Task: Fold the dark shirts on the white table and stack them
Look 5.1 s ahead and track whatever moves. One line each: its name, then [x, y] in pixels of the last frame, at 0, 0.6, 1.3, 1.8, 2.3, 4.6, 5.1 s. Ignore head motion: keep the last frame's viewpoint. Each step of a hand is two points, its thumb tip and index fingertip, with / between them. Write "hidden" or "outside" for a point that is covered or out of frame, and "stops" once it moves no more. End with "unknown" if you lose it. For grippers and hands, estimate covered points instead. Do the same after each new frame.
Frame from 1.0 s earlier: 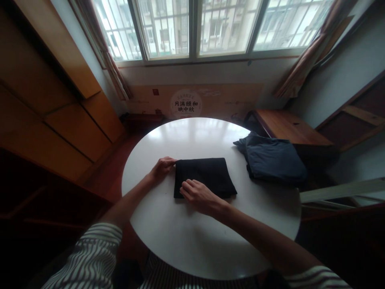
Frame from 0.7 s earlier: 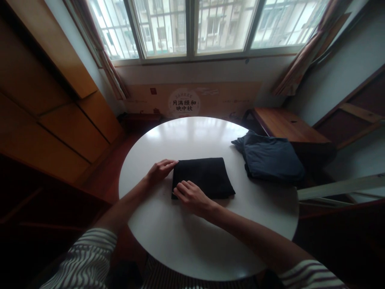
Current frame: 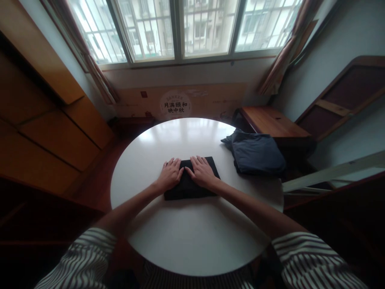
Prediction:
black shirt: [191, 180] [193, 182] [193, 180] [193, 187] [193, 187] [258, 151] [262, 152]
left hand: [181, 168]/[182, 159] [177, 171]/[174, 168] [171, 188]/[180, 183] [172, 166]/[171, 165] [179, 165]/[178, 166] [258, 160]/[246, 152] [257, 162]/[250, 164]
right hand: [188, 166]/[189, 157] [202, 168]/[201, 161] [218, 194]/[206, 191] [205, 171]/[205, 164] [183, 178]/[184, 167] [259, 134]/[262, 134] [262, 141]/[270, 132]

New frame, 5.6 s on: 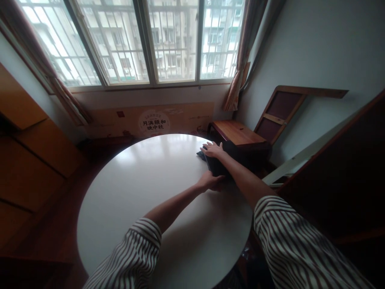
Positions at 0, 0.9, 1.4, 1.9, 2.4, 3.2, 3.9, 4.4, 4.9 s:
right hand: [201, 148]/[203, 144] [187, 182]/[188, 185] [180, 193]/[179, 168] [179, 196]/[179, 170] [178, 196]/[179, 171] [179, 194]/[179, 171] [179, 194]/[179, 172] [179, 179]/[184, 183] [211, 166]/[217, 158]

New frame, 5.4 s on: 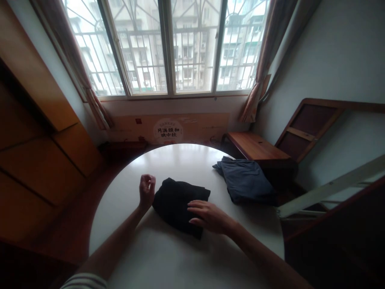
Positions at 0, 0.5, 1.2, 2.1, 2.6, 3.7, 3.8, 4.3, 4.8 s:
black shirt: [182, 206] [185, 204] [132, 175] [170, 181] stops
gray-blue shirt: [247, 180] [247, 180] [247, 180] [198, 201] [172, 160] [135, 184] stops
navy blue shirt: hidden hidden hidden [248, 179] [248, 179] [194, 206] [194, 206] [194, 207] [171, 195]
left hand: [156, 178]/[154, 182] [177, 192]/[180, 192] [157, 164]/[152, 173] [191, 205]/[191, 190] [142, 142]/[152, 146] [195, 214]/[196, 206] [197, 208]/[198, 205] [175, 171]/[176, 167] unknown
right hand: [193, 217]/[188, 209] [207, 192]/[210, 203] [224, 184]/[232, 175] [207, 196]/[209, 206] [218, 186]/[219, 195] [208, 199]/[211, 212] [216, 189]/[218, 202] [218, 185]/[221, 199] [227, 190]/[236, 185]

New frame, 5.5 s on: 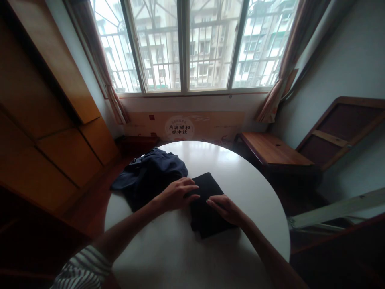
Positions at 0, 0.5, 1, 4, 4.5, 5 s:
gray-blue shirt: hidden hidden hidden hidden [182, 175] [191, 175]
navy blue shirt: [153, 173] [153, 173] [153, 173] [172, 181] [143, 157] [172, 170]
black shirt: [211, 205] [211, 206] [171, 139] [131, 205] [137, 202] [145, 201]
left hand: [198, 197]/[199, 189] [205, 201]/[202, 203] [157, 117]/[157, 124] unknown
right hand: [208, 201]/[215, 212] [226, 183]/[229, 198] [241, 179]/[240, 193] [182, 197]/[190, 166] [145, 208]/[138, 168] [172, 203]/[182, 175]

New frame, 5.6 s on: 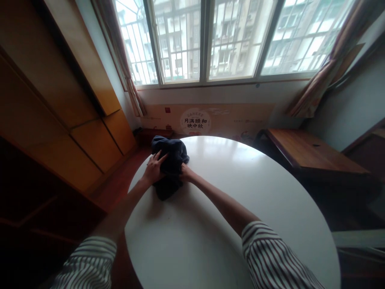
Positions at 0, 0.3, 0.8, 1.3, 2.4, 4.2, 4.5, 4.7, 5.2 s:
black shirt: [168, 178] [166, 171] [163, 169] [163, 169] [163, 169] hidden [214, 194] [230, 230] [226, 220]
left hand: [169, 170]/[169, 153] [167, 161]/[166, 148] [175, 182]/[191, 171] [192, 194]/[195, 200] [204, 214]/[203, 182] unknown

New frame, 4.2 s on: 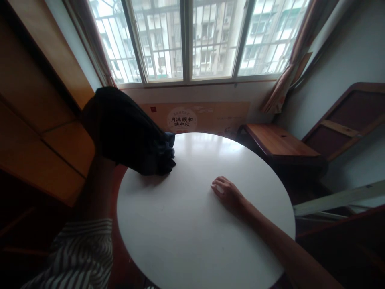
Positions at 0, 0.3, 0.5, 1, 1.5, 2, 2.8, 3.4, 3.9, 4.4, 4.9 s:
black shirt: hidden [202, 183] [216, 211] [212, 203] [213, 209] [214, 216] [205, 193] [204, 167] [203, 191] [201, 194] hidden
right hand: [213, 187]/[212, 188] [231, 171]/[218, 168] [222, 178]/[219, 171] [227, 173]/[231, 163] [226, 179]/[223, 174] [231, 169]/[221, 176] [240, 160]/[235, 159] [221, 195]/[216, 184] [231, 224]/[238, 231] [233, 174]/[230, 174] [244, 211]/[241, 192]

